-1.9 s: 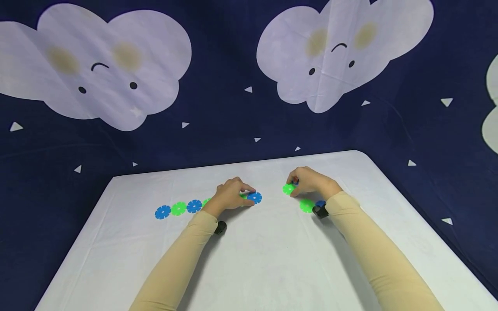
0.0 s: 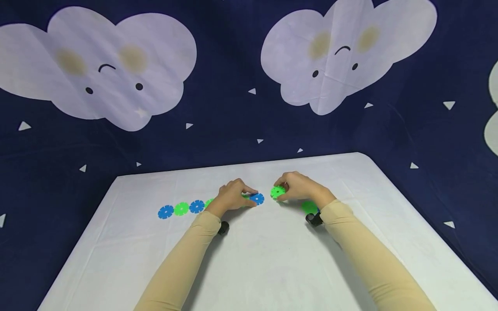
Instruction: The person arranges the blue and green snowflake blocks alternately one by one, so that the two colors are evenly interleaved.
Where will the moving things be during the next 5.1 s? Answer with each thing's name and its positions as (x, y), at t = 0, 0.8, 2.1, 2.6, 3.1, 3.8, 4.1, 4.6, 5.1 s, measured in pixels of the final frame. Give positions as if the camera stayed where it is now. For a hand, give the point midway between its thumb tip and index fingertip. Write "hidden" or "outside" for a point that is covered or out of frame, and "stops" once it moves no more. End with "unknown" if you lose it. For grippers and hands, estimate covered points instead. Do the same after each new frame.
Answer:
left hand: (258, 200) (258, 200) (258, 200) (258, 199) (258, 200) (259, 199) (265, 196) (275, 196) (275, 198)
right hand: (277, 195) (271, 199) (270, 199) (270, 199) (270, 199) (281, 181) (294, 178) (298, 180) (298, 181)

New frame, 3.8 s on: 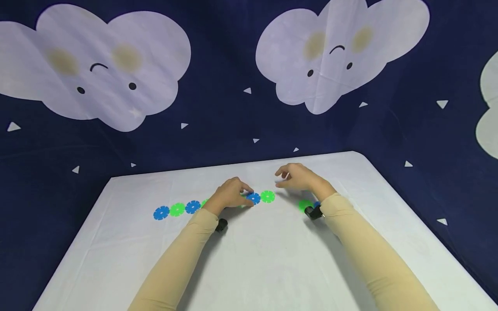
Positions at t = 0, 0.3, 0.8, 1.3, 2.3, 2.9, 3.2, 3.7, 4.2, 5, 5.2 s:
blue snowflake block: (295, 179) (295, 179) (295, 179) (295, 180) (295, 181) (294, 180) (295, 181) (292, 183) (286, 190) (282, 193) (282, 193)
left hand: (255, 199) (261, 196) (271, 196) stops
right hand: (277, 181) (290, 177) (294, 180) (294, 180) (295, 182) (293, 182) (295, 183) (292, 184) (286, 190) (282, 195) (282, 195)

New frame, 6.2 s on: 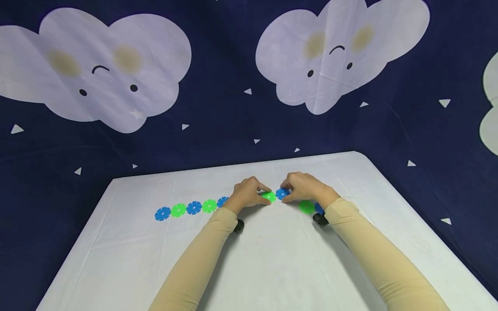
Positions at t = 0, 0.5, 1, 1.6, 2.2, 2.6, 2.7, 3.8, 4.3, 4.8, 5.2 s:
green snowflake block: (307, 207) (307, 207) (307, 207) (307, 206) (306, 205) (306, 206) (306, 206) (304, 197) (308, 190) (301, 190) (298, 192)
right hand: (283, 196) (299, 180) (306, 198) (308, 208) (308, 208) (306, 207) (305, 207) (303, 200) (307, 192) (300, 190) (297, 193)

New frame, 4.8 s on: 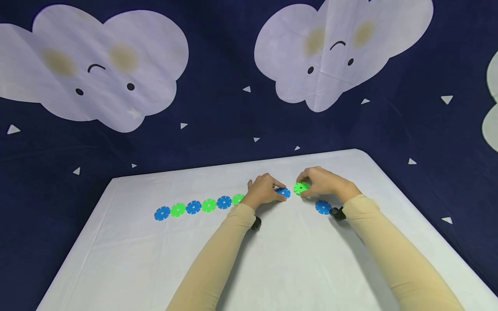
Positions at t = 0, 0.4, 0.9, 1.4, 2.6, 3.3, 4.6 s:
right hand: (300, 189) (297, 192) (296, 192) (296, 192) (317, 207) (319, 206) (323, 206)

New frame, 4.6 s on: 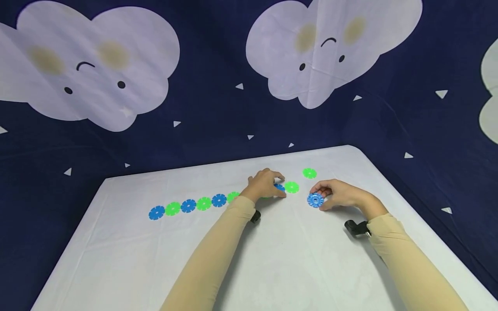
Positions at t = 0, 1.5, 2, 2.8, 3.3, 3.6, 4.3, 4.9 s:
blue snowflake block: (315, 200) (313, 195) (308, 188) stops
right hand: (317, 202) (313, 197) (309, 188) (307, 186) (306, 186) (306, 185) (311, 172) (312, 173)

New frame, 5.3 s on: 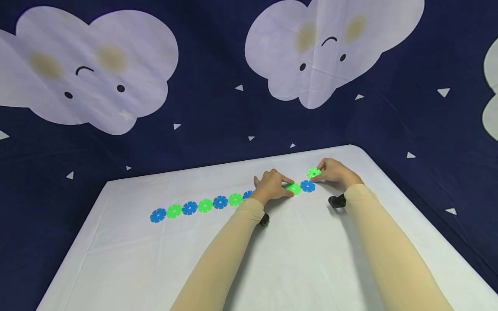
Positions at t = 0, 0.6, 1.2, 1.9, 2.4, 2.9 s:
green snowflake block: (314, 174) (318, 176) (324, 176) (325, 181) stops
left hand: (295, 189) (296, 187) (304, 186) stops
right hand: (317, 176) (316, 176) (324, 178) (325, 183) stops

